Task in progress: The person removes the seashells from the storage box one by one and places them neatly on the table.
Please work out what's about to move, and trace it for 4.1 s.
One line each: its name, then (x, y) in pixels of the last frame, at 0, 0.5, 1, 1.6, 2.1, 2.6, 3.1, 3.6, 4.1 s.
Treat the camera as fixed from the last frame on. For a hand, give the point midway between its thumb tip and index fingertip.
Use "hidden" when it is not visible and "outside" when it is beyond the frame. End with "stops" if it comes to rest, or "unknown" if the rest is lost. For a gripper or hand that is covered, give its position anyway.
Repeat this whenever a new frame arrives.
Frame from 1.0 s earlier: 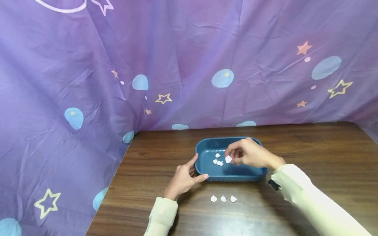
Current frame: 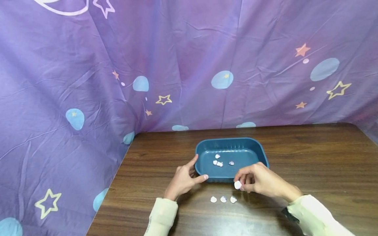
white seashell: (237, 185) (240, 195) (244, 199) stops
right hand: (241, 184) (243, 195) (247, 199) (248, 198) (246, 197) (245, 195) (239, 184) (235, 162) (227, 153)

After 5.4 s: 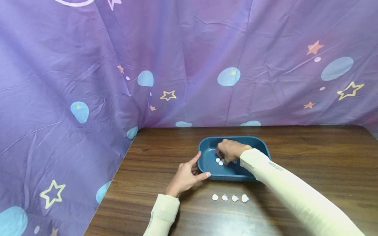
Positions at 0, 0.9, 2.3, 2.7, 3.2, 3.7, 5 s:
small white seashell: hidden (222, 160) (222, 157) (222, 159) (230, 165) (244, 182) (257, 199)
right hand: (228, 161) (228, 161) (226, 158) (224, 162) (233, 167) (245, 183) (261, 199)

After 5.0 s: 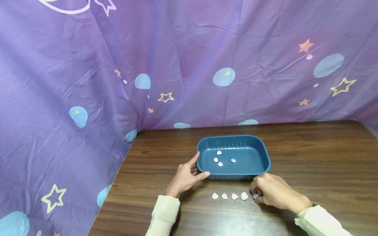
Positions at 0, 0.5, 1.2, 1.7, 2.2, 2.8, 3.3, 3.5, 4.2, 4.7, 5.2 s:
right hand: (259, 197) (257, 198) (258, 198) (255, 184) (244, 167) (235, 154) (226, 146) (225, 145) (223, 152) stops

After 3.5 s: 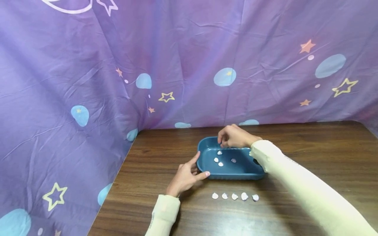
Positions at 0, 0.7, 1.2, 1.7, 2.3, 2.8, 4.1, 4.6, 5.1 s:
small white seashell: (220, 153) (220, 153) (218, 153) (219, 153) (220, 154) (216, 153) (218, 166) (218, 182) (218, 196)
right hand: (225, 145) (223, 152) (223, 152) (225, 153) (225, 153) (223, 153) (222, 166) (223, 182) (224, 195)

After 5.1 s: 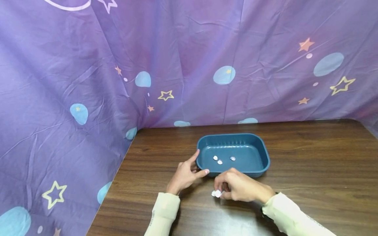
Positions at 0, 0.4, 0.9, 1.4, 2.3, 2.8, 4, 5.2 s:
small white seashell: (218, 193) (218, 201) (215, 203) stops
right hand: (223, 193) (223, 200) (222, 202) (222, 202) (222, 193) (221, 180) (226, 154) (225, 160)

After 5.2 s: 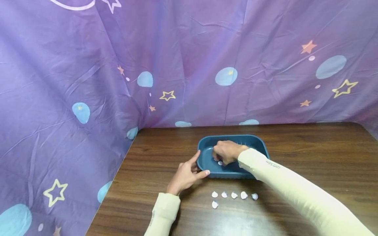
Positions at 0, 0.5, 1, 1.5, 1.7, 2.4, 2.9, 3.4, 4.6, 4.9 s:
small pinkish-white seashell: (220, 163) (220, 163) (222, 163) (222, 164) (222, 163) (221, 161) (215, 157) (214, 161) (226, 202) (227, 205)
right hand: (226, 161) (226, 162) (226, 162) (226, 162) (227, 162) (226, 160) (219, 157) (218, 162) (229, 200) (233, 203)

